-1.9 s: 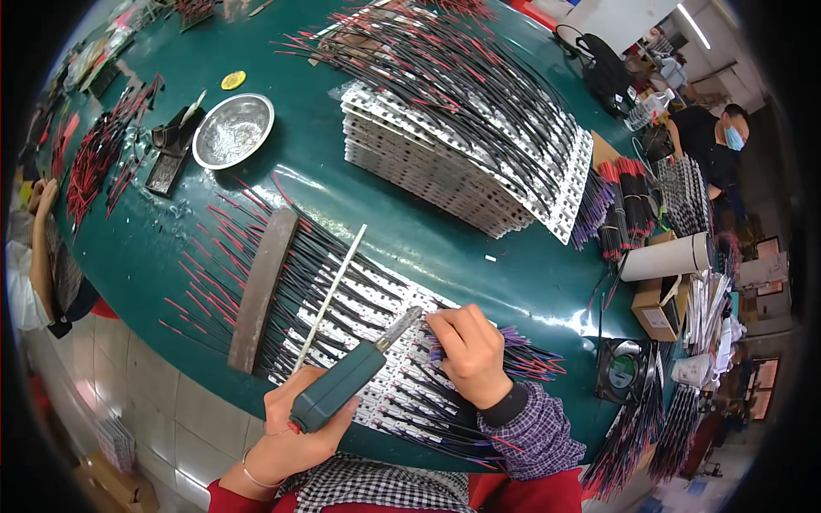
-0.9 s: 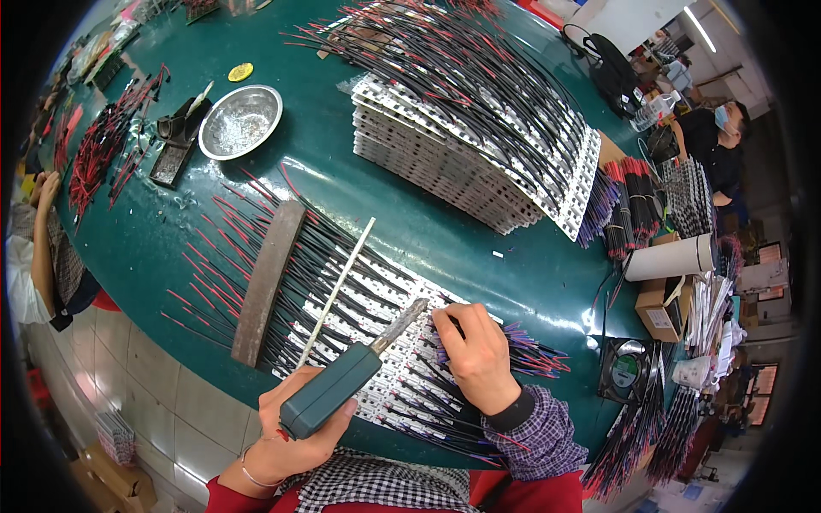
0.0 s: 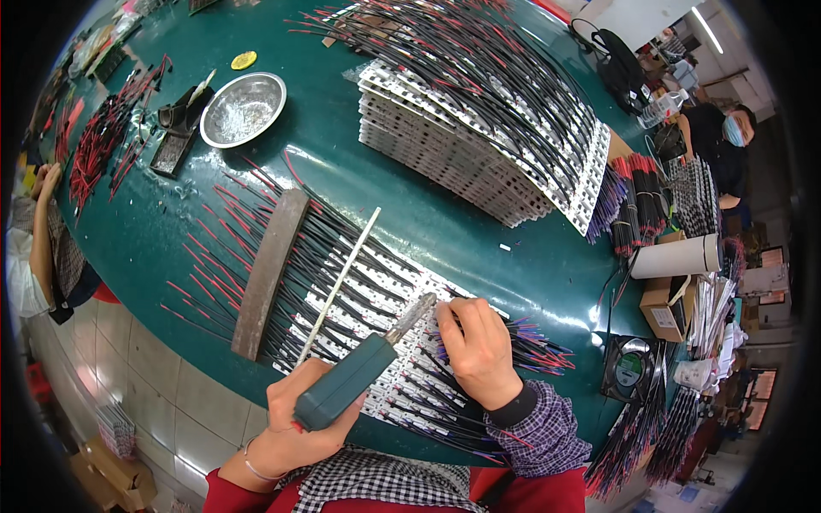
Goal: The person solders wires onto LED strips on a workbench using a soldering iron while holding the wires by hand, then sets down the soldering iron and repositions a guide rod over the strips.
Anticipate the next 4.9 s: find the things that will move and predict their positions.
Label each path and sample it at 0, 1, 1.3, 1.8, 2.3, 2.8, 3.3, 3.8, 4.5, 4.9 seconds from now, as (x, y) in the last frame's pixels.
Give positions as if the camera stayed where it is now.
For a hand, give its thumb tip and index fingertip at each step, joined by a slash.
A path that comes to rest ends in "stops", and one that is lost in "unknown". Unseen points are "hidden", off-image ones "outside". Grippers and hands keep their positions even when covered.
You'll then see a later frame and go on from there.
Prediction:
teal soldering iron: (361, 366) (361, 375) (363, 376) (351, 377) (362, 378) (384, 371) (381, 353) (332, 343) (307, 374) (305, 376)
left hand: (360, 399)/(348, 380) (358, 404)/(353, 378) (359, 404)/(353, 382) (351, 406)/(340, 391) (354, 405)/(348, 386) (376, 403)/(361, 380) (371, 393)/(354, 364) (342, 384)/(319, 356) (320, 411)/(287, 384) (318, 414)/(290, 388)
right hand: (447, 330)/(445, 306) (450, 342)/(438, 315) (443, 340)/(440, 316) (447, 341)/(440, 316) (442, 339)/(436, 315) (455, 340)/(447, 317) (561, 350)/(549, 326) (463, 347)/(443, 322) (564, 291)/(549, 285) (607, 245)/(590, 245)

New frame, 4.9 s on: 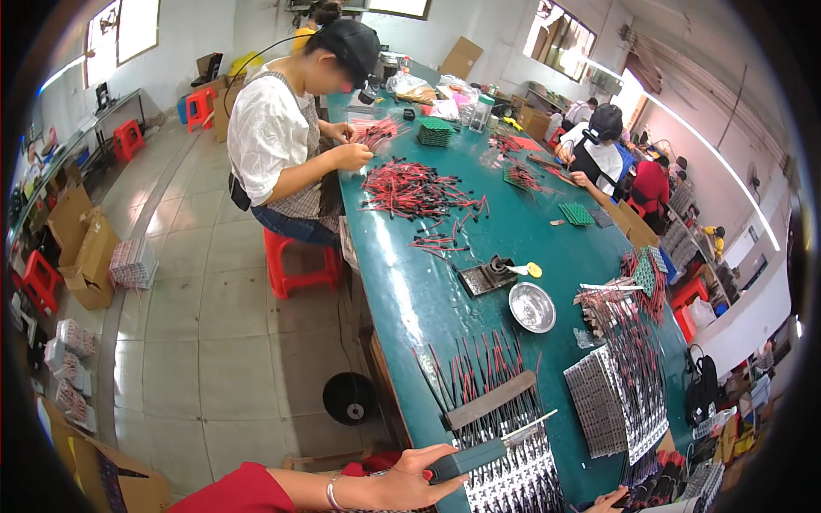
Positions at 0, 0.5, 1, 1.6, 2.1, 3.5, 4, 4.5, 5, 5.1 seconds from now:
teal soldering iron: (480, 454) (483, 454) (474, 448) (478, 464) (472, 478) stops
bunch of black wires with purple and red ends: hidden hidden (569, 503) outside stops
left hand: (462, 478)/(457, 455) (466, 481)/(461, 455) (466, 479)/(467, 461) (465, 483)/(468, 470) (456, 493)/(464, 481) stops
right hand: (629, 488)/(618, 488) (625, 485)/(616, 482) (570, 496)/(572, 485) (516, 507)/(528, 481) (513, 505)/(524, 481) (510, 505)/(524, 481) (514, 497)/(525, 482) stops

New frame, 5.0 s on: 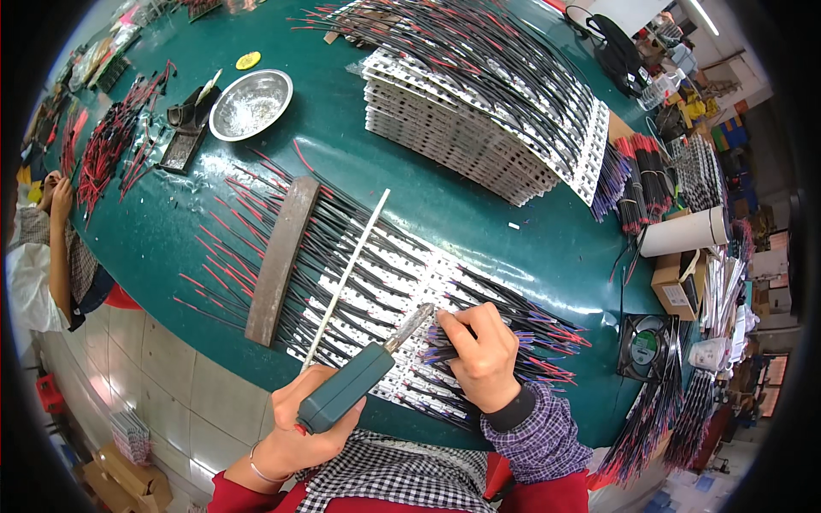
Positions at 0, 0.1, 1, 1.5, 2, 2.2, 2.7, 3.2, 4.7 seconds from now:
teal soldering iron: (362, 372) (366, 373) (357, 370) (333, 360) (335, 366) (338, 372) (357, 374) (366, 371) (167, 205)
bunch of black wires with purple and red ends: (496, 358) (496, 358) (495, 361) (496, 358) (503, 358) (498, 359) (499, 358) (501, 356) (498, 389)
left hand: (358, 404)/(350, 386) (359, 404)/(351, 389) (356, 402)/(348, 382) (329, 395)/(306, 370) (343, 401)/(333, 380) (345, 408)/(337, 383) (355, 407)/(347, 382) (361, 402)/(352, 383) (193, 244)/(182, 230)
right hand: (454, 336)/(445, 314) (453, 337)/(444, 315) (455, 343)/(440, 313) (436, 338)/(432, 312) (448, 338)/(444, 317) (452, 338)/(444, 315) (462, 339)/(446, 314) (462, 337)/(446, 314) (471, 363)/(457, 324)

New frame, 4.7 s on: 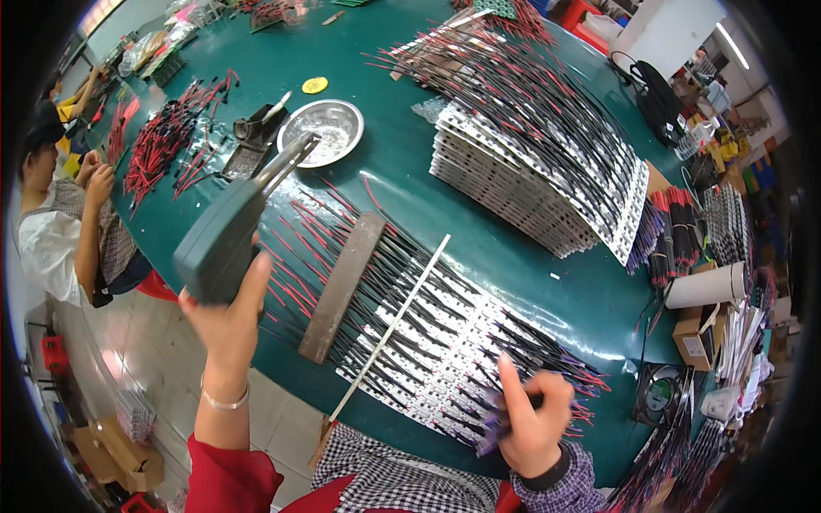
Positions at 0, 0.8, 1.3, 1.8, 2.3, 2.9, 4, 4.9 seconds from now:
teal soldering iron: (236, 218) (391, 409) (398, 412) (400, 412) (391, 414) (398, 418) (379, 422) (382, 427)
bunch of black wires with purple and red ends: (526, 421) (520, 400) (522, 400) (521, 399) (522, 400) (520, 402) (517, 411) (516, 410)
left hand: (261, 259)/(249, 244) (388, 434)/(384, 413) (388, 433)/(382, 418) (390, 431)/(382, 420) (385, 435)/(381, 417) (385, 437)/(377, 422) (377, 443)/(374, 422) (374, 449)/(371, 433)
right hand: (503, 396)/(499, 361) (489, 390)/(481, 361) (485, 388)/(480, 362) (482, 384)/(480, 362) (488, 387)/(480, 362) (480, 384)/(478, 364) (479, 397)/(472, 368) (484, 406)/(470, 370)

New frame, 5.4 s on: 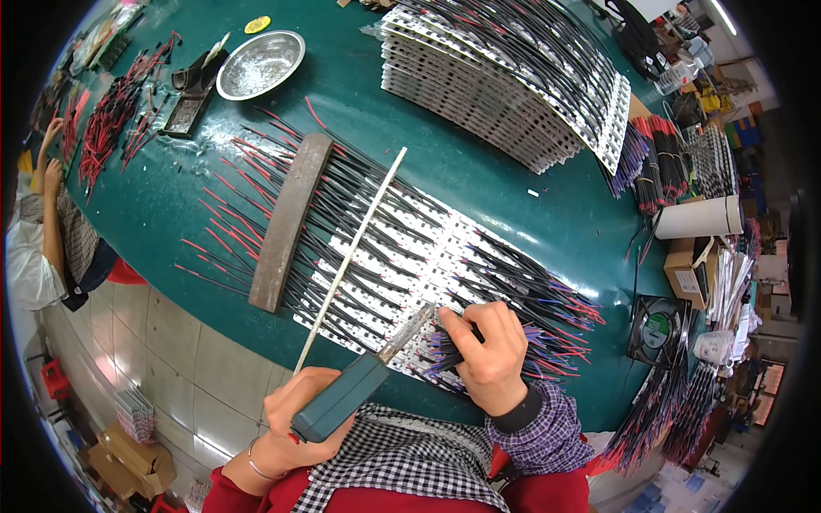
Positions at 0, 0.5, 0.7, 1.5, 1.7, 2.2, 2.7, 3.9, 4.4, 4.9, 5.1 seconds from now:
teal soldering iron: (358, 382) (362, 384) (348, 383) (325, 385) (332, 384) (280, 352) (257, 313) (262, 336) (337, 387) (353, 390) (353, 389)
bunch of black wires with purple and red ends: (504, 350) (503, 352) (503, 352) (499, 366) (499, 366) (496, 358) (474, 342) (475, 347) (493, 364) stops
left hand: (349, 409)/(342, 385) (353, 407)/(344, 393) (346, 408)/(338, 395) (337, 408)/(326, 388) (339, 409)/(330, 388) (288, 375)/(279, 351) (284, 354)/(282, 340) (281, 371)/(271, 347) (344, 412)/(335, 390) (348, 411)/(340, 392) (346, 414)/(337, 397)
right hand: (455, 337)/(447, 310) (449, 338)/(445, 313) (449, 337)/(445, 313) (461, 340)/(447, 298) (459, 338)/(447, 295) (437, 346)/(434, 301) (411, 337)/(415, 314) (408, 342)/(416, 331) (452, 353)/(440, 323) stops

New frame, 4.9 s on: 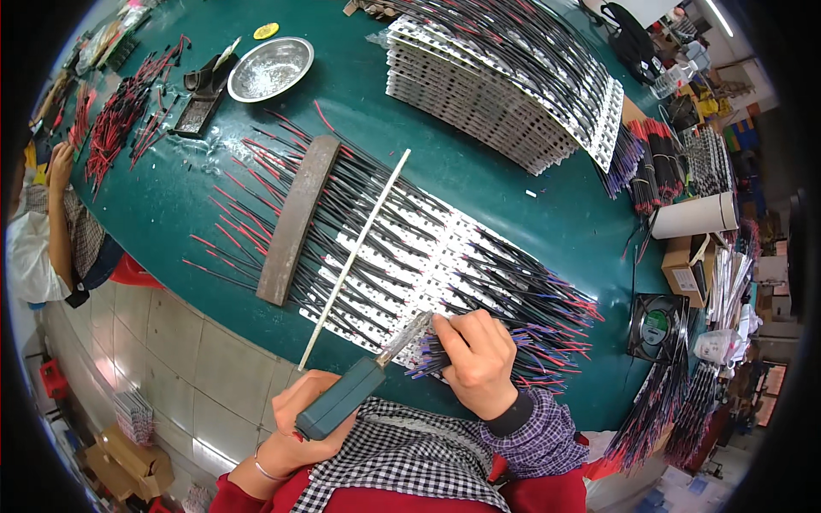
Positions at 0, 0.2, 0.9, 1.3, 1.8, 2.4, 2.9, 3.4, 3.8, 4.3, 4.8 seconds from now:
teal soldering iron: (357, 385) (357, 384) (350, 391) (359, 390) (357, 393) (327, 391) (338, 395) (354, 398) (357, 397) (342, 404) (358, 404)
left hand: (351, 406)/(344, 387) (349, 409)/(341, 392) (349, 411)/(341, 392) (353, 413)/(340, 400) (351, 416)/(339, 404) (340, 419)/(328, 399) (348, 419)/(337, 401) (353, 420)/(342, 401) (353, 421)/(338, 406) (344, 423)/(335, 410) (352, 424)/(340, 413)
right hand: (454, 350)/(439, 318) (456, 351)/(438, 318) (458, 352)/(440, 320) (446, 346)/(439, 320) (446, 345)/(439, 322) (476, 353)/(459, 307) (462, 352)/(439, 319) (451, 352)/(438, 329) (446, 355)/(436, 329) stops

